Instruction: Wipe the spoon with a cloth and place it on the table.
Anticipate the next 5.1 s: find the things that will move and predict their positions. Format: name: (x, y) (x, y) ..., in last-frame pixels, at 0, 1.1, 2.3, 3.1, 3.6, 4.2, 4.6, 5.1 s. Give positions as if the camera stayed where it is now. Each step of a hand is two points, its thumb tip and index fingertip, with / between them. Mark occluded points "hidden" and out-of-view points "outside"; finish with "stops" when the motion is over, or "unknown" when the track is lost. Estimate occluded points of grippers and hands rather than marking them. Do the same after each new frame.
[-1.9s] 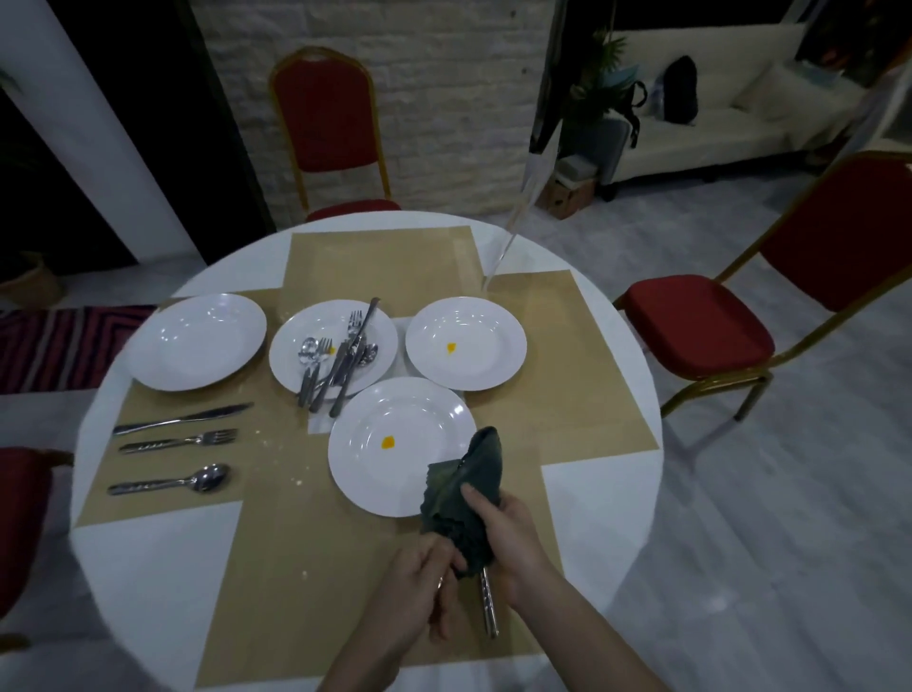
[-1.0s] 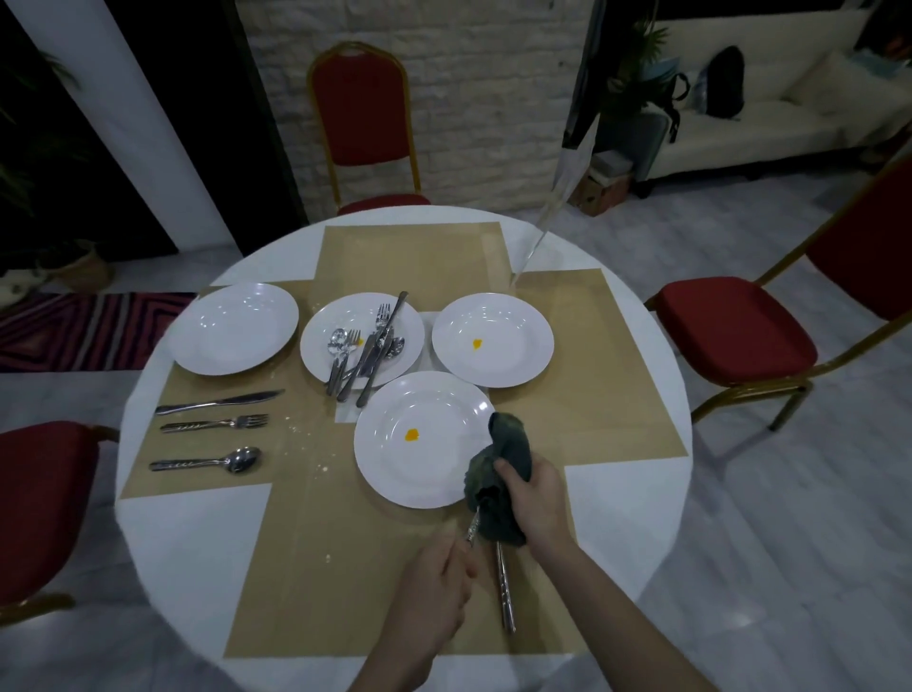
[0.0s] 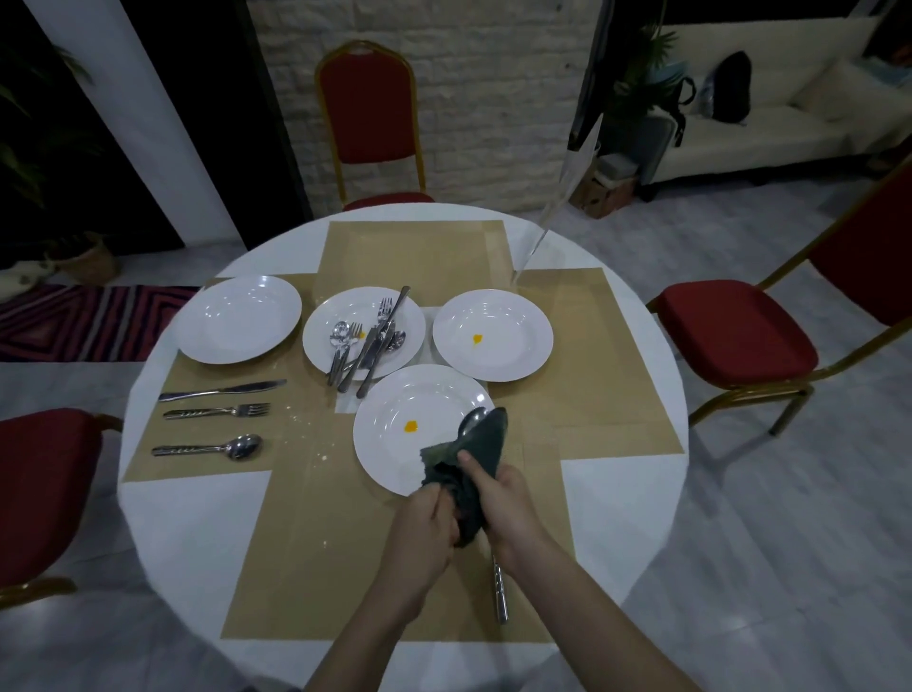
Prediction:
dark green cloth: (466, 465) (479, 450) (475, 503) (488, 534) (499, 548) (497, 462) (496, 475) (538, 466)
metal spoon: (465, 442) hidden (466, 493) (453, 455) (422, 458) hidden hidden hidden
left hand: (446, 494)/(451, 517) (464, 490)/(474, 521) (457, 450)/(461, 474) (456, 461)/(460, 478) (425, 457)/(432, 475) (481, 491)/(480, 516) (479, 493)/(480, 522) (498, 508)/(503, 535)
right hand: (455, 457)/(449, 463) (469, 436)/(467, 441) (462, 471)/(451, 479) (469, 506)/(470, 521) (481, 515)/(478, 523) (494, 443)/(482, 449) (487, 465)/(479, 474) (533, 440)/(534, 448)

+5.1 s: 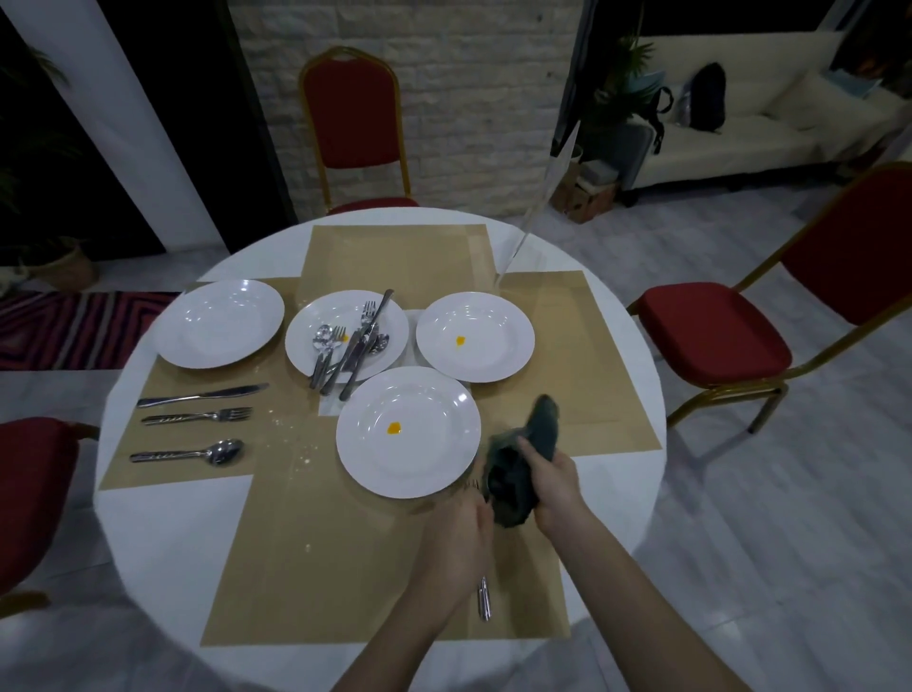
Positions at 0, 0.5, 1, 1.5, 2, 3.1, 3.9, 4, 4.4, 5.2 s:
dark green cloth: (519, 464) (481, 515) (479, 534) (474, 537) (488, 558) (464, 557) (484, 481) (488, 483) (499, 493) (512, 499)
metal spoon: hidden (440, 475) (464, 492) (450, 490) (448, 489) (419, 495) (473, 571) (463, 565) (463, 577) (472, 566)
left hand: (479, 505)/(483, 532) (441, 477)/(447, 492) (461, 481)/(466, 503) (447, 468)/(444, 493) (440, 465)/(442, 488) (430, 492)/(420, 519) (481, 523)/(472, 548) (476, 516)/(462, 540) (479, 519)/(470, 545) (486, 523)/(474, 551)
right hand: (514, 439)/(515, 446) (469, 485)/(461, 492) (462, 505)/(457, 511) (456, 508)/(452, 518) (467, 525)/(463, 540) (444, 531)/(443, 540) (478, 460)/(466, 470) (482, 459)/(472, 468) (487, 477)/(483, 483) (501, 476)/(502, 486)

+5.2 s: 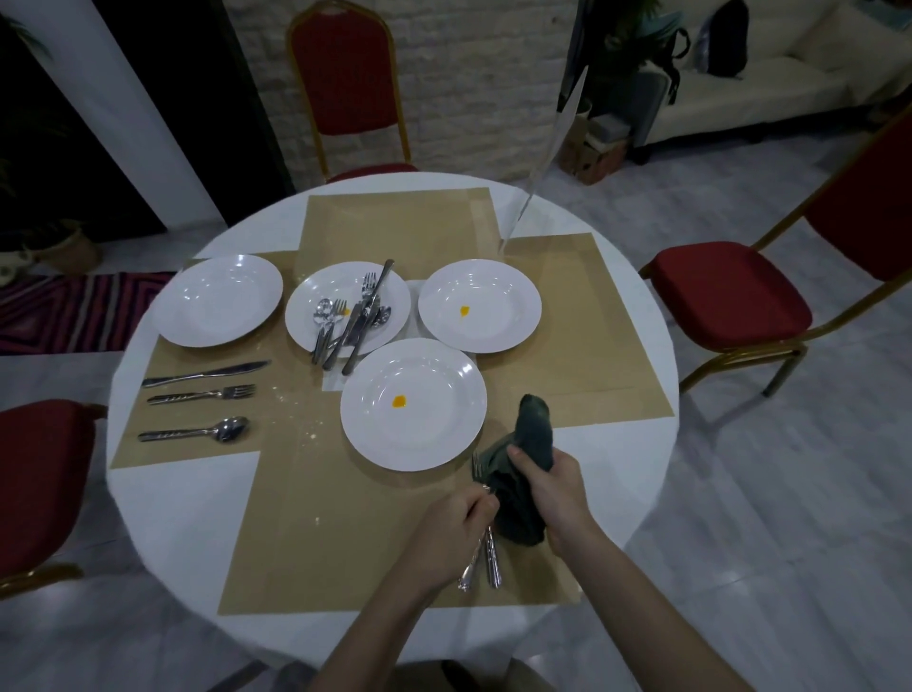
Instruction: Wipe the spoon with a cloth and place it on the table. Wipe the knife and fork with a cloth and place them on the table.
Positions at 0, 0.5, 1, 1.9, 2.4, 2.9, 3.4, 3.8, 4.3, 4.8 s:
dark green cloth: (519, 471) (598, 518) (610, 546) (384, 400) (386, 411) (392, 407) (409, 422) (428, 422) (466, 456) (452, 458)
metal spoon: (477, 539) (513, 510) (527, 510) (524, 485) stops
metal table knife: (358, 341) (358, 341) (358, 341) (358, 341) (359, 318) (360, 323) (356, 333) (383, 353) (469, 473) (436, 493)
left hand: (492, 496)/(480, 524) (511, 508)/(512, 522) (528, 503)/(525, 518) (340, 351)/(339, 353) (352, 346)/(357, 346) (360, 344)/(355, 342) (355, 364)/(341, 367) (355, 390)/(352, 402) (460, 517)/(469, 534) (419, 514)/(426, 546)
right hand: (507, 447)/(508, 458) (614, 485)/(602, 488) (629, 510)/(614, 505) (387, 374)/(386, 376) (397, 388)/(396, 387) (396, 381)/(401, 383) (415, 395)/(417, 395) (443, 392)/(435, 395) (466, 445)/(456, 444) (451, 437)/(440, 447)

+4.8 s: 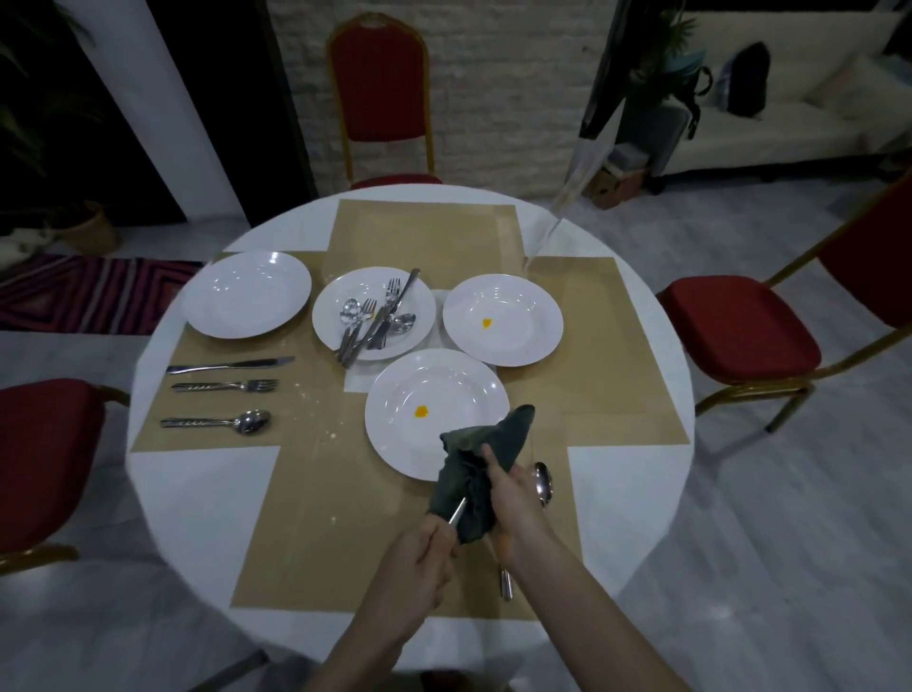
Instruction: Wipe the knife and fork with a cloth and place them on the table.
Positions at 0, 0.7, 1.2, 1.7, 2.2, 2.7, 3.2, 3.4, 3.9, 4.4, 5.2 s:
dark green cloth: (477, 468) (484, 460) (479, 451) (472, 457) (474, 452) (481, 486) (477, 493) (465, 528) (455, 497) (455, 538) (576, 554)
metal table knife: (465, 501) (487, 452) (480, 449) (482, 431) (478, 438) (463, 458) (446, 449) (420, 439) (435, 458) (409, 445) (457, 550)
left hand: (448, 520)/(453, 552) (465, 498)/(472, 526) (464, 493)/(464, 524) (460, 488)/(466, 515) (440, 493)/(448, 517) (473, 450)/(472, 472) (447, 461)/(455, 482) (430, 448)/(435, 476) (437, 472)/(437, 495) (409, 458)/(420, 477) (454, 529)/(451, 546)
right hand: (478, 447)/(465, 455) (495, 438)/(475, 447) (480, 432)/(470, 438) (467, 448)/(457, 450) (472, 436)/(463, 438) (469, 469)/(463, 475) (462, 474)/(460, 487) (452, 511)/(449, 517) (446, 486)/(451, 502) (444, 527)/(445, 534) (590, 526)/(573, 519)

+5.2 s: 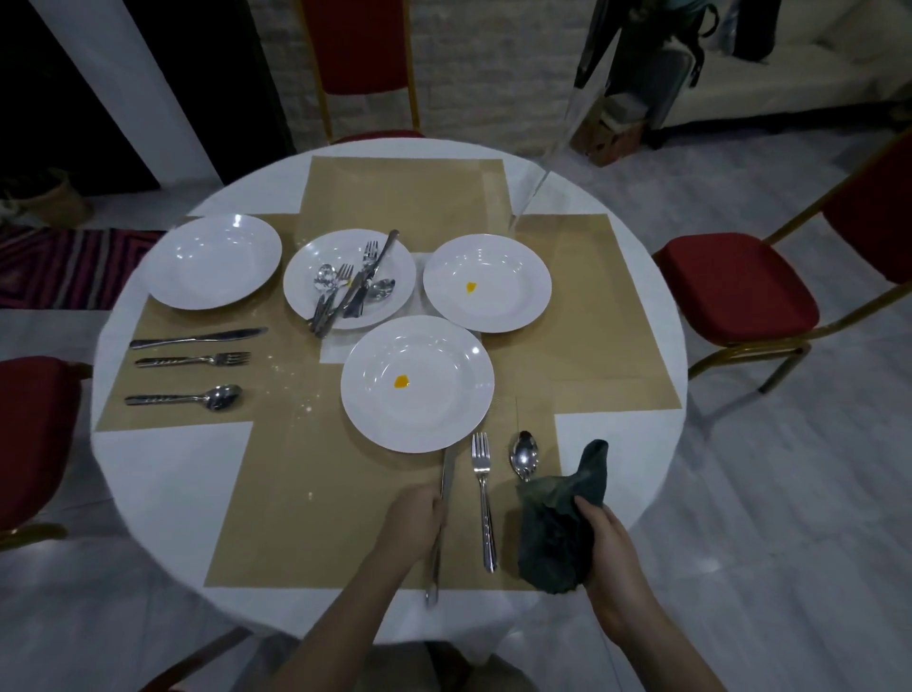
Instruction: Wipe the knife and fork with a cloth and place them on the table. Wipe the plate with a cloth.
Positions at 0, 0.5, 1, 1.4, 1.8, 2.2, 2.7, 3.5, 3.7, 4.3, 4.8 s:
dark green cloth: (560, 525) (545, 510) (498, 463) (443, 373) (418, 374) (451, 384) (426, 410) (448, 404) (377, 405) (398, 416) (457, 409)
white plate: (418, 384) (418, 384) (418, 384) (406, 375) (396, 382) (394, 384) (386, 379) (378, 398) stops
left hand: (436, 501)/(431, 520) (445, 480)/(433, 500) (369, 441)/(373, 458) (367, 418)/(370, 407) (355, 416)/(357, 411) (354, 421)/(358, 408) (340, 427)/(351, 410) (326, 439)/(341, 427) (328, 441)/(344, 438) (339, 443)/(358, 439) (334, 441)/(350, 442)
right hand: (575, 496)/(558, 489) (560, 484)/(545, 475) (501, 445)/(502, 436) (459, 398)/(454, 365) (413, 427)/(409, 384) (472, 428)/(446, 395) (438, 438)/(411, 424) (460, 443)/(436, 416) (366, 443)/(357, 414) (378, 456)/(375, 429) (457, 445)/(443, 409)

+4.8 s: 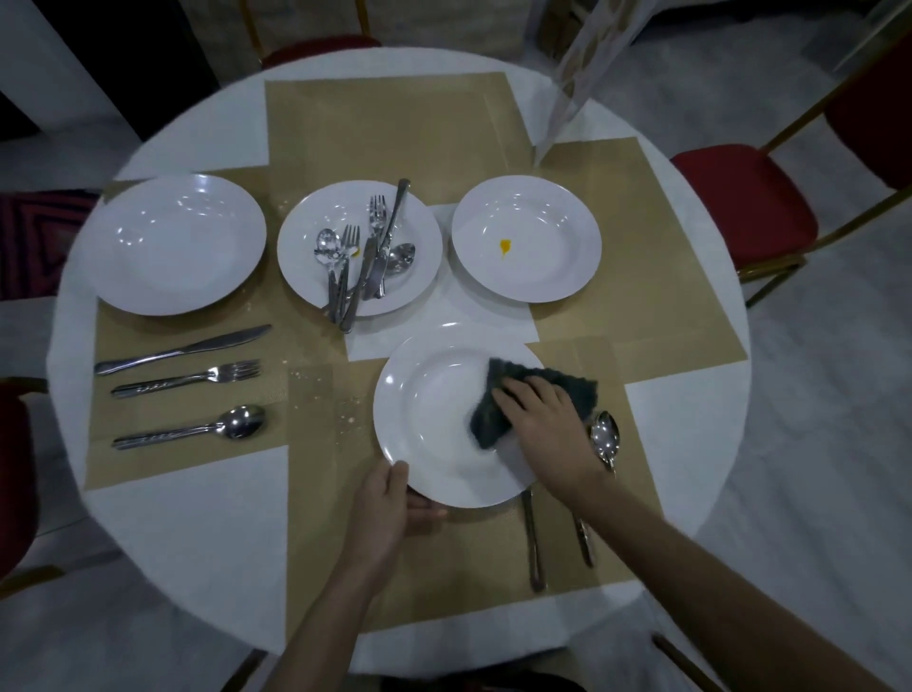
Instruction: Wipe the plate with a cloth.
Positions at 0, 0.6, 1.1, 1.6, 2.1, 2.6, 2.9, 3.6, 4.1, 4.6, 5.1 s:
dark green cloth: (523, 397) (509, 405) (483, 457) (424, 444) (420, 412) (480, 404) (449, 466) (484, 449) (429, 433) (522, 414) (545, 460)
white plate: (465, 414) (448, 418) (446, 434) (437, 421) (440, 423) (443, 426) (440, 434) (446, 433) (453, 429) (451, 436) (416, 502)
left hand: (401, 462)/(421, 459) (388, 470)/(407, 470) (363, 448)/(368, 459) (367, 464)/(370, 476) (372, 470)/(379, 478) (379, 476)/(384, 478) (367, 477)/(372, 485) (372, 473)/(374, 485) (385, 467)/(390, 476) (379, 476)/(388, 483) (338, 550)/(349, 557)
right hand: (529, 436)/(506, 398) (517, 438)/(492, 407) (502, 502)/(466, 476) (427, 493)/(402, 463) (413, 452)/(394, 421) (481, 437)/(459, 406) (453, 502)/(420, 484) (489, 473)/(461, 466) (424, 461)/(403, 438) (538, 452)/(513, 405) (547, 443)/(545, 441)

